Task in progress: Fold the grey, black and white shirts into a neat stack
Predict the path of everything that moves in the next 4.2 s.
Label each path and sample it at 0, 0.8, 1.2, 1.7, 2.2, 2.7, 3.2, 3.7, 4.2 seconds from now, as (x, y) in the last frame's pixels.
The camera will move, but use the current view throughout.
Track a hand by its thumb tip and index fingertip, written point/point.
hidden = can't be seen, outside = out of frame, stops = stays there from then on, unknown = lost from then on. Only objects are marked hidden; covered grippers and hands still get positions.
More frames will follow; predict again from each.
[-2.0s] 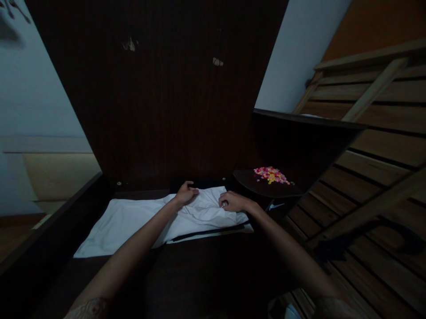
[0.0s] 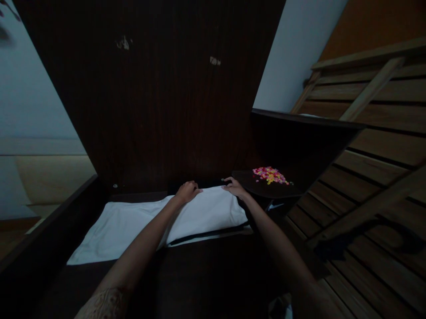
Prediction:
white shirt: (180, 220) (172, 220) stops
left hand: (201, 190)/(198, 192) (184, 196)/(184, 191) (169, 198)/(164, 200) (142, 204)/(138, 205) (138, 211)/(138, 209) (140, 218)/(141, 209) (138, 220)/(136, 210) (140, 221)/(138, 212) (164, 233)/(159, 215)
right hand: (220, 188)/(223, 183) (236, 209)/(234, 194) (236, 210)/(232, 201) (221, 198)/(220, 193) (205, 195)/(206, 189) (206, 195)/(207, 189) (206, 195)/(206, 189) (205, 196)/(206, 188) (176, 212)/(177, 200)

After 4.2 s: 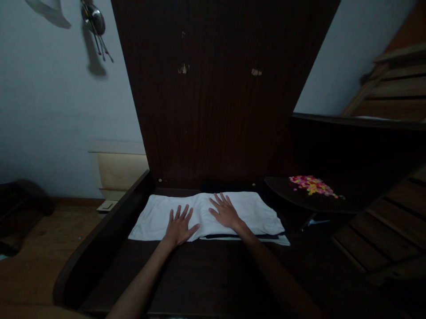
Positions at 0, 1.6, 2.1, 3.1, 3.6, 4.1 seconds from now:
white shirt: (203, 214) (210, 215) (226, 216) (230, 215) (230, 210) (240, 208)
left hand: (197, 225)/(193, 210) (161, 215)/(159, 208) (203, 206)/(204, 185) (194, 236)/(201, 221) (195, 229)/(200, 218) (202, 218)/(201, 211)
right hand: (209, 208)/(209, 198) (230, 204)/(232, 194) (223, 195)/(217, 196) (220, 208)/(218, 188) (237, 199)/(236, 177) (257, 196)/(255, 177)

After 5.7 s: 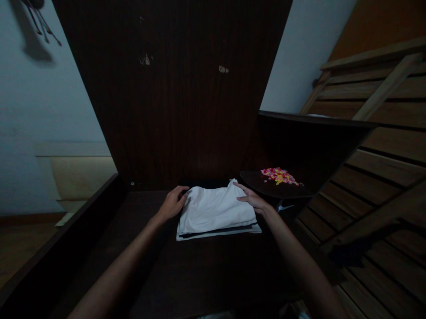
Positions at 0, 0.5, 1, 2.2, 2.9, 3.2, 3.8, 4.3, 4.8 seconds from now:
white shirt: (217, 209) (216, 210) (216, 210) (217, 210) (216, 211) (216, 210) (216, 211) (215, 203) (214, 197)
left hand: (188, 195)/(190, 190) (196, 194)/(192, 193) (196, 197)/(192, 195) (200, 195)/(200, 193) (188, 203)/(183, 195) unknown
right hand: (237, 200)/(232, 183) (239, 202)/(234, 184) (239, 201)/(234, 185) (235, 200)/(234, 193) (228, 196)/(230, 192) (230, 194)/(232, 189) (234, 200)/(234, 198) (236, 190)/(233, 182) (235, 195)/(236, 179)

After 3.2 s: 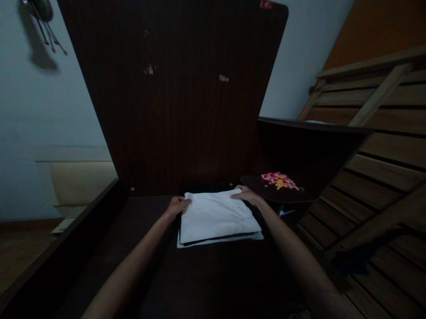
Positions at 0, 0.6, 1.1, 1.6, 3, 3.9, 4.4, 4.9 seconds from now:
white shirt: (217, 215) (218, 216) (216, 208) (215, 202) (217, 206) stops
right hand: (231, 199)/(233, 194) (235, 206)/(235, 203) (237, 195)/(234, 187) (235, 199)/(237, 184) (209, 234)/(203, 228) (207, 281)/(197, 259) (203, 288)/(195, 260) (203, 286)/(195, 260)

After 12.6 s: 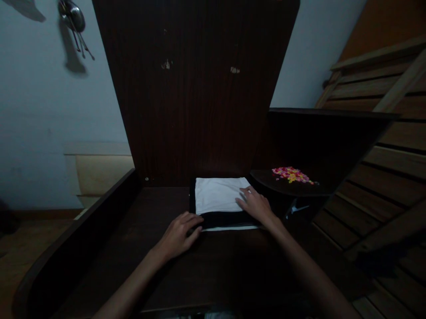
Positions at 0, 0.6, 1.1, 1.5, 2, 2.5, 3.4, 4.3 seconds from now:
white shirt: (223, 195) (222, 193) (222, 190) (214, 186) (208, 180) (194, 187) (205, 173) (195, 198)
left hand: (201, 230)/(206, 223) (224, 207)/(222, 194) (199, 173)/(199, 176) (183, 159)/(180, 159) (187, 157)/(188, 159) (172, 159)/(165, 159) (121, 165)/(123, 167) (203, 189)/(201, 174)
right hand: (238, 200)/(238, 194) (237, 183)/(238, 184) (221, 162)/(222, 164) (200, 144)/(204, 150) (201, 135)/(202, 138) (192, 173)/(188, 175) (241, 151)/(235, 151) (213, 157)/(212, 161)

